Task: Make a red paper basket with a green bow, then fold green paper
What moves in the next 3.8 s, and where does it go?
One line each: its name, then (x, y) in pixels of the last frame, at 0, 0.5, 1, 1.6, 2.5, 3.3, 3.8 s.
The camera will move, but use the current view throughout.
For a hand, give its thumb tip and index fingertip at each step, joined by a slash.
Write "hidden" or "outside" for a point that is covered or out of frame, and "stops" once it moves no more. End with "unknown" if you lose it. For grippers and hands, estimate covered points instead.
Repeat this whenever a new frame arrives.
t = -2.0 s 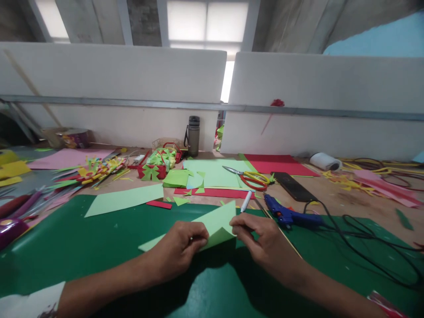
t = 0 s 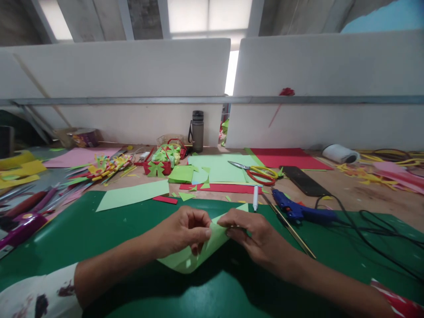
light green square paper sheet: (205, 242) (203, 222) (205, 243) (211, 246) (214, 250) (223, 240) (218, 233)
left hand: (217, 234)/(208, 236) (173, 186)/(167, 192) (160, 220)/(160, 206) (190, 279)/(213, 273) (158, 315)/(194, 252) (186, 242)/(178, 261) (183, 231)/(181, 200)
right hand: (227, 230)/(218, 231) (260, 237)/(248, 249) (262, 236)/(261, 255) (266, 232)/(264, 243) (268, 248)/(263, 260) (259, 244)/(261, 254) (254, 229)/(250, 207)

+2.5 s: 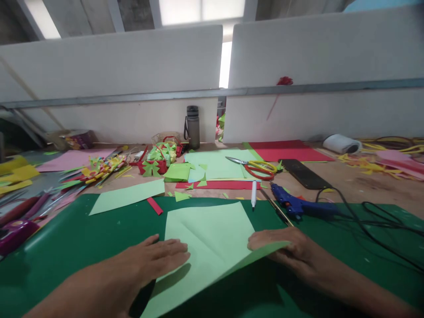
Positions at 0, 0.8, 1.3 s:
light green square paper sheet: (209, 252) (219, 241) (214, 232)
left hand: outside/(187, 255) (179, 245)/(172, 264) (177, 232)/(176, 199)
right hand: (264, 248)/(260, 260) (257, 243)/(258, 253) (251, 227)/(248, 204)

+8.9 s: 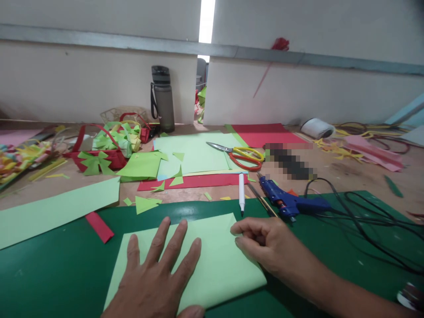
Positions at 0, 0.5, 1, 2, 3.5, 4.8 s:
light green square paper sheet: (195, 263) (195, 263) (195, 263) (191, 263) (182, 262) (174, 272)
right hand: (239, 238)/(231, 241) (240, 243)/(236, 248) (238, 238)/(234, 245) (246, 234)/(243, 240) (206, 265)/(199, 229) outside

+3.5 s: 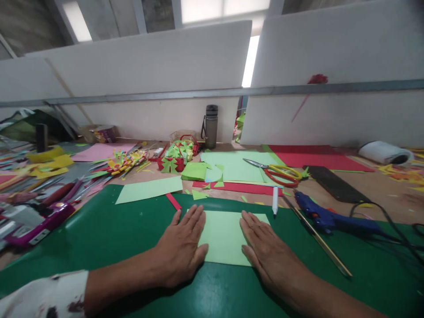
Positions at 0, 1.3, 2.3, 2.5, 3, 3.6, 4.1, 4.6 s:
light green square paper sheet: (225, 237) (224, 234) (229, 237) (231, 239) (238, 232) (239, 232) (238, 231) (234, 230)
left hand: (210, 247)/(207, 216) (223, 297)/(236, 278) (222, 304)/(240, 266) (229, 307)/(247, 270) (221, 234)/(218, 240) (234, 257)/(220, 262) (211, 245)/(194, 249) (192, 237)/(174, 243)
right hand: (243, 246)/(237, 222) (238, 268)/(253, 273) (298, 274)/(322, 286) (295, 261)/(305, 275) (254, 261)/(255, 261) (254, 262)/(255, 263) (256, 260)/(257, 264) (256, 259)/(257, 264)

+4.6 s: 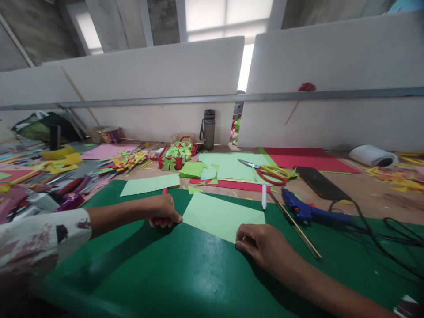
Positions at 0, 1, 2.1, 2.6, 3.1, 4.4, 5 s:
light green square paper sheet: (222, 218) (222, 218) (223, 215) (227, 219) (225, 214) (214, 233) (214, 232)
left hand: (185, 223)/(169, 226) (194, 255)/(210, 235) (224, 232)/(233, 215) (209, 232)/(206, 205) (200, 225)/(200, 230) (210, 246)/(218, 246) (211, 245)/(218, 244)
right hand: (239, 242)/(240, 247) (241, 263)/(233, 250) (225, 232)/(224, 209) (249, 259)/(245, 228) (262, 246)/(255, 248) (256, 218)/(254, 222) (253, 219)/(247, 219)

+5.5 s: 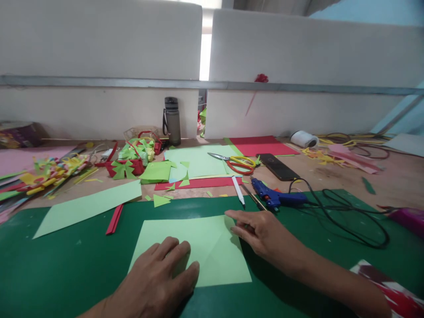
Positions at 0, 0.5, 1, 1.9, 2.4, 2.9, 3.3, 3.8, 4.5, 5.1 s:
light green square paper sheet: (191, 250) (192, 250) (192, 251) (193, 212) (191, 209) (188, 207) (194, 208) (188, 232) (191, 240) (194, 245)
left hand: (189, 274)/(198, 265) (188, 276)/(198, 266) (187, 276)/(198, 266) (152, 219)/(153, 195) (140, 198)/(131, 172) (138, 195)/(140, 195) (147, 221)/(151, 221) (138, 271)/(140, 277) (160, 291)/(168, 287) (151, 297)/(152, 296)
right hand: (233, 228)/(223, 215) (233, 224)/(234, 227) (232, 228)/(228, 217) (239, 224)/(238, 233) unknown

